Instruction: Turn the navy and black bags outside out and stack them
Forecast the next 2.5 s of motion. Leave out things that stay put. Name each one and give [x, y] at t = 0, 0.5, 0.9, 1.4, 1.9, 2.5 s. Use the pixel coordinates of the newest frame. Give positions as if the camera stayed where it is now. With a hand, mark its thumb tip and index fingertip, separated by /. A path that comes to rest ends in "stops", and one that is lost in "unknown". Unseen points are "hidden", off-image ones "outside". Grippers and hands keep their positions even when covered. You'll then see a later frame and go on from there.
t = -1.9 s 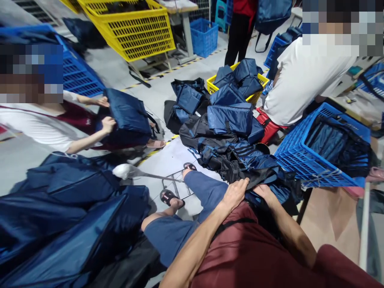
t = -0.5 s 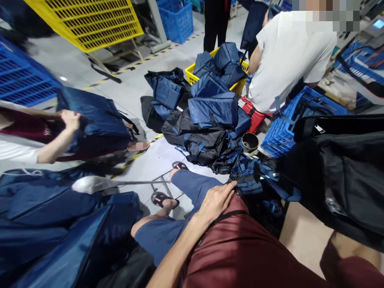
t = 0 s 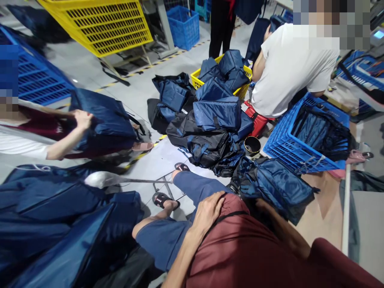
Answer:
navy-lined black bag: [96, 238] [96, 238] [96, 238] [91, 248] [82, 258] outside
left hand: [223, 198]/[226, 192] [200, 206]/[203, 198] [135, 240]/[130, 234] outside [47, 286]/[52, 284] unknown

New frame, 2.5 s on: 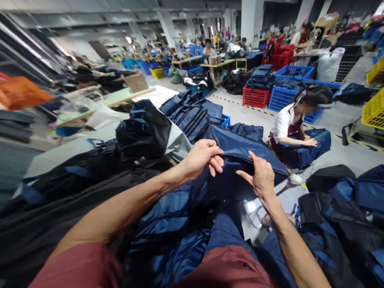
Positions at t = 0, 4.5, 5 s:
navy-lined black bag: [239, 166] [278, 212] [270, 195]
left hand: [224, 150]/[216, 152] [256, 169]/[254, 170] [255, 173]/[254, 173]
right hand: [239, 169]/[249, 154] [307, 167]/[305, 161] [290, 177]/[299, 186]

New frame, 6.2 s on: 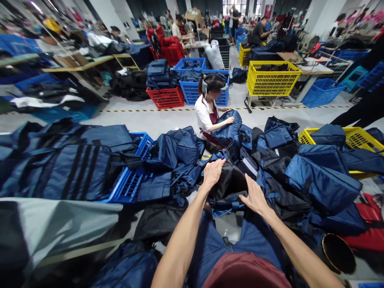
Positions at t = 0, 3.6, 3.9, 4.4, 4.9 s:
navy-lined black bag: [231, 186] [230, 191] [231, 187] [221, 193] [210, 213]
left hand: [223, 162]/[223, 166] [222, 187]/[207, 173] [230, 174]/[217, 157] [235, 180]/[222, 168] [232, 207]/[232, 182]

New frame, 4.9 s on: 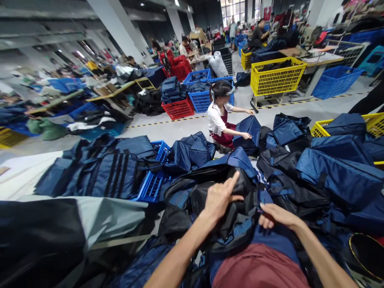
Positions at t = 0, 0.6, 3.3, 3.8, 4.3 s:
navy-lined black bag: [219, 200] [229, 187] [243, 177] [227, 170] [240, 184]
left hand: [238, 194]/[236, 172] [236, 213]/[245, 200] [231, 183]/[226, 159] [205, 189]/[207, 183] [221, 195]/[217, 188]
right hand: [264, 215]/[267, 221] [227, 182]/[214, 173] unknown

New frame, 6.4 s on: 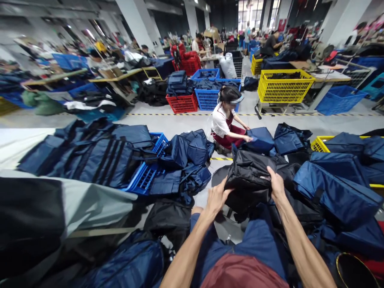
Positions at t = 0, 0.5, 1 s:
navy-lined black bag: [249, 179] [248, 184] [242, 192]
left hand: [231, 185]/[229, 173] [230, 184]/[228, 174] [215, 213]/[226, 197]
right hand: [267, 165]/[264, 169] [269, 174]/[264, 178] [262, 215]/[256, 212]

